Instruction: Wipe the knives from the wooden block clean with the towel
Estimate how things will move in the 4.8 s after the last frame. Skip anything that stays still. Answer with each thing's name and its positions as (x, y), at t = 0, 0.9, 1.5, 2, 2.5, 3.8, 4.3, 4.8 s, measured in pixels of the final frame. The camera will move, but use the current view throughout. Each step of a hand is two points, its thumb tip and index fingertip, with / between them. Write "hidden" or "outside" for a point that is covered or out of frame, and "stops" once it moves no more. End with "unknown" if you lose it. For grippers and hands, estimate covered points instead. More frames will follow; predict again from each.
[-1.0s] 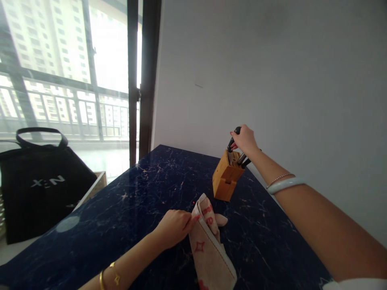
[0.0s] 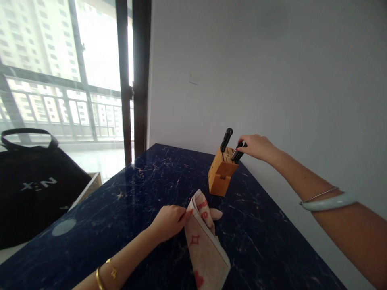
kitchen knife with black and silver handle: (235, 155) (258, 137) (201, 184) (179, 198) (179, 189) (196, 199) (196, 205) (196, 209)
beige towel with red patterns: (204, 242) (205, 240) (204, 237) (195, 240) (201, 241) (209, 236) (207, 240) (207, 242)
left hand: (190, 211)/(183, 223) (190, 212)/(183, 223) (193, 203)/(195, 217) (188, 201)/(195, 202) (181, 198)/(186, 199) (187, 208)/(190, 219) (191, 216)/(190, 227) (191, 219)/(189, 230)
right hand: (237, 147)/(239, 145) (283, 115)/(279, 111) (224, 202)/(228, 196) (198, 220)/(200, 211) (205, 218)/(200, 217) (214, 205)/(212, 198) (209, 204)/(208, 199) (206, 207)/(204, 204)

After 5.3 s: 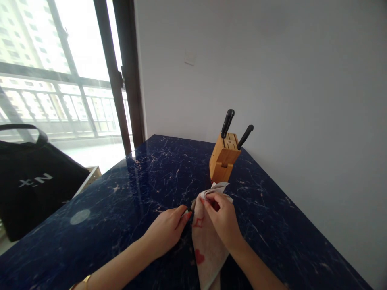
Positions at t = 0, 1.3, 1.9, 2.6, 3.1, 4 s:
beige towel with red patterns: (207, 238) (209, 232) (205, 233) (209, 227) stops
right hand: (204, 200)/(202, 201) (211, 200)/(206, 193) (206, 202)/(201, 197) (210, 200)/(205, 196) (209, 200)/(204, 194) (215, 197)/(210, 191)

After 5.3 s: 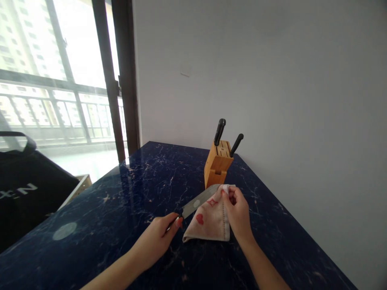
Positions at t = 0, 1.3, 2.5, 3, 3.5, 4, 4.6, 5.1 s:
kitchen knife with black and silver handle: (190, 208) (187, 214) (182, 223) (184, 218) (187, 211) (189, 210) (191, 213) (192, 214)
beige towel with red patterns: (212, 219) (200, 229) (195, 232) (195, 233) (196, 233) (200, 233) (207, 227) (215, 224)
right hand: (225, 192)/(225, 190) (199, 211)/(196, 206) (197, 214)/(192, 210) (198, 214)/(194, 209) (198, 213)/(193, 209) (207, 207)/(202, 204) (217, 196)/(216, 192) (226, 192)/(226, 188)

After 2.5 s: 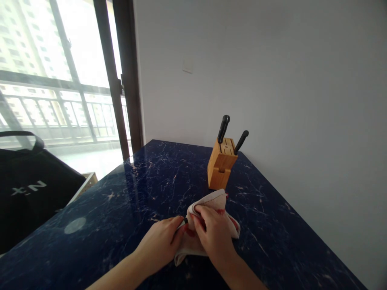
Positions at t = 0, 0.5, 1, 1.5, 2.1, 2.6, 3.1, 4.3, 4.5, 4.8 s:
kitchen knife with black and silver handle: (184, 221) (187, 216) (190, 209) (192, 208) (194, 211) (195, 213) (193, 209) (186, 215) (188, 214) (193, 211)
beige towel with red patterns: (198, 230) (198, 231) (199, 231) (203, 231) (210, 226) (218, 223) (218, 219) (197, 232) (198, 231) (211, 225)
left hand: (183, 225)/(184, 233) (185, 221)/(186, 230) (185, 220)/(187, 226) (185, 220)/(186, 230) stops
right hand: (200, 212)/(195, 208) (201, 212)/(197, 207) (201, 212)/(196, 208) (210, 205)/(205, 203) (221, 194)/(219, 191) (230, 191)/(230, 186) (231, 191)/(232, 186) (196, 218)/(191, 213) (200, 213)/(196, 209) (223, 194)/(222, 188)

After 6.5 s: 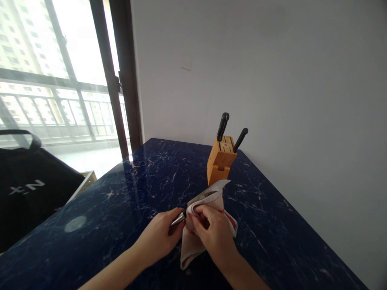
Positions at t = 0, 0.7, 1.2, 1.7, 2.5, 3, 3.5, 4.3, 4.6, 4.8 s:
beige towel with red patterns: (195, 234) (194, 236) (194, 237) (195, 233) (192, 234) (193, 234) (195, 233) (192, 239) stops
left hand: (182, 222)/(185, 227) (183, 222)/(184, 228) (182, 217)/(181, 215) (181, 214)/(179, 212) (182, 214)/(180, 213) (182, 215)/(180, 213) (182, 215)/(180, 212) (181, 218)/(182, 215) stops
right hand: (196, 216)/(192, 215) (195, 219)/(193, 221) (197, 215)/(195, 215) (200, 206)/(197, 212) (197, 217)/(192, 212) (201, 219)/(195, 211) (202, 217)/(200, 216) (198, 212)/(193, 210) (193, 214)/(190, 219) (193, 213)/(190, 219)

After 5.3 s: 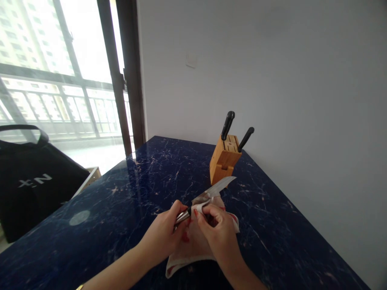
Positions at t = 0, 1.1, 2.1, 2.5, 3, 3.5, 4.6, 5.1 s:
kitchen knife with black and silver handle: (200, 198) (201, 199) (202, 200) (201, 198) (196, 191) (185, 178) (194, 205) (198, 199)
beige towel with red patterns: (195, 238) (196, 239) (194, 244) (193, 243) (194, 237) (199, 227) (200, 222) (204, 223)
left hand: (185, 218)/(189, 216) (188, 218)/(191, 216) (187, 217)/(190, 216) (187, 216)/(190, 214) (184, 207)/(187, 200) (172, 194)/(175, 195) (192, 215)/(190, 216) (192, 214)/(189, 215)
right hand: (198, 211)/(196, 218) (199, 211)/(196, 215) (199, 212)/(196, 218) (199, 211)/(196, 216) (203, 208)/(200, 213) (216, 197)/(213, 199) (205, 205)/(207, 194) (211, 202)/(206, 198)

